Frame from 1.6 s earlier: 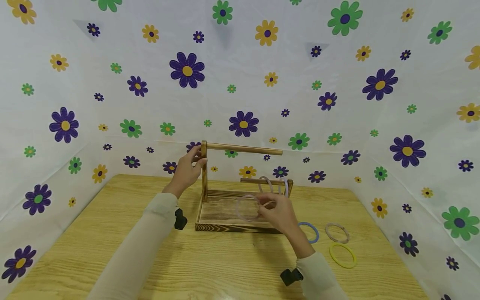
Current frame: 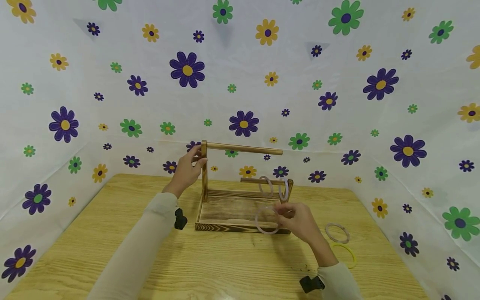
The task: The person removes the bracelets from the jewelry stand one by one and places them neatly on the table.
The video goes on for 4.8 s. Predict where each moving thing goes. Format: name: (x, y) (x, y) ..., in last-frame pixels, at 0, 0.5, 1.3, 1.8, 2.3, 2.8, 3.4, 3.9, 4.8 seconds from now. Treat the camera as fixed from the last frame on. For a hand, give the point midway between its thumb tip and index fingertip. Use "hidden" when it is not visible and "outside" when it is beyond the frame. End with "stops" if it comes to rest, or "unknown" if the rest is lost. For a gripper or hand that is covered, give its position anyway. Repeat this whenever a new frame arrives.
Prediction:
translucent pale pink bracelet: (268, 220) (274, 227) (286, 230) (295, 232) (301, 238) (306, 250) (306, 254) (308, 254) (310, 255)
right hand: (275, 212) (280, 217) (292, 220) (300, 222) (306, 227) (312, 237) (314, 243) stops

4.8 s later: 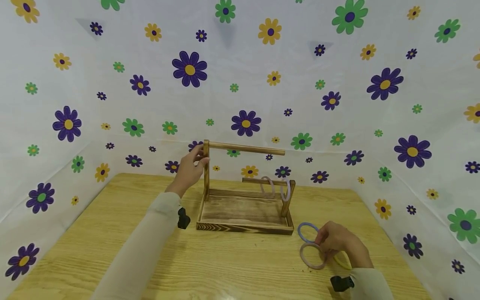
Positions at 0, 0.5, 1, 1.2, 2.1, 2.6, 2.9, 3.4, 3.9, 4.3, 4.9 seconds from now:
right hand: (318, 245) (319, 246) (320, 247) (320, 248) (318, 246) (312, 229) (302, 219) (289, 206) (284, 201) (281, 197) (276, 189)

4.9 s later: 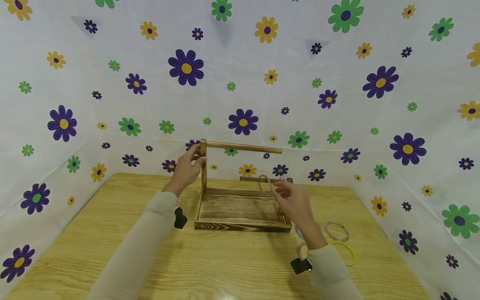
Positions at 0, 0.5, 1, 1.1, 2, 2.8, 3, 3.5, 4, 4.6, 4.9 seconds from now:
translucent mauve bracelet: (265, 185) (265, 185) (265, 185) (265, 186) (263, 185) (259, 186) (258, 186) (256, 185) (252, 186) stops
right hand: (273, 188) (273, 185) (272, 184) (271, 183) (270, 183) (267, 184) (267, 184) (265, 184) (262, 183) (258, 183) (257, 182)

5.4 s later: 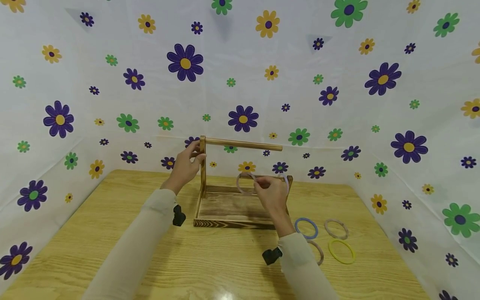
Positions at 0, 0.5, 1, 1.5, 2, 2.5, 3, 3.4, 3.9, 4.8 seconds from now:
translucent mauve bracelet: (247, 184) (245, 184) (242, 183) (240, 184) (239, 190) (246, 198) (251, 206) (253, 215) (259, 223) (265, 234)
right hand: (255, 180) (253, 180) (250, 180) (248, 180) (249, 185) (254, 192) (258, 199) (262, 206) (265, 211) (272, 223)

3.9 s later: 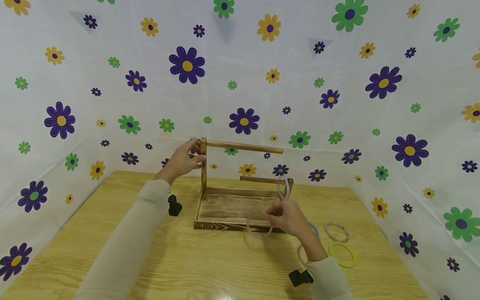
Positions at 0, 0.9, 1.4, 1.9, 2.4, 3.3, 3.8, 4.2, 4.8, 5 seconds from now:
translucent mauve bracelet: (259, 225) (266, 237) (268, 240) (270, 243) (273, 246) (276, 248) (277, 250) stops
right hand: (266, 213) (272, 226) (274, 227) (276, 231) (280, 234) (282, 236) (282, 237) stops

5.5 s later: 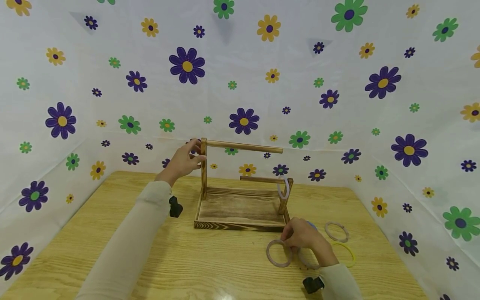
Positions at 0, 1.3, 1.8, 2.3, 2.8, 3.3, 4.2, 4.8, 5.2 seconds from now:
right hand: (283, 240) (284, 241) (284, 242) (285, 242) (284, 237) (287, 211) (290, 193) (287, 189) (287, 189)

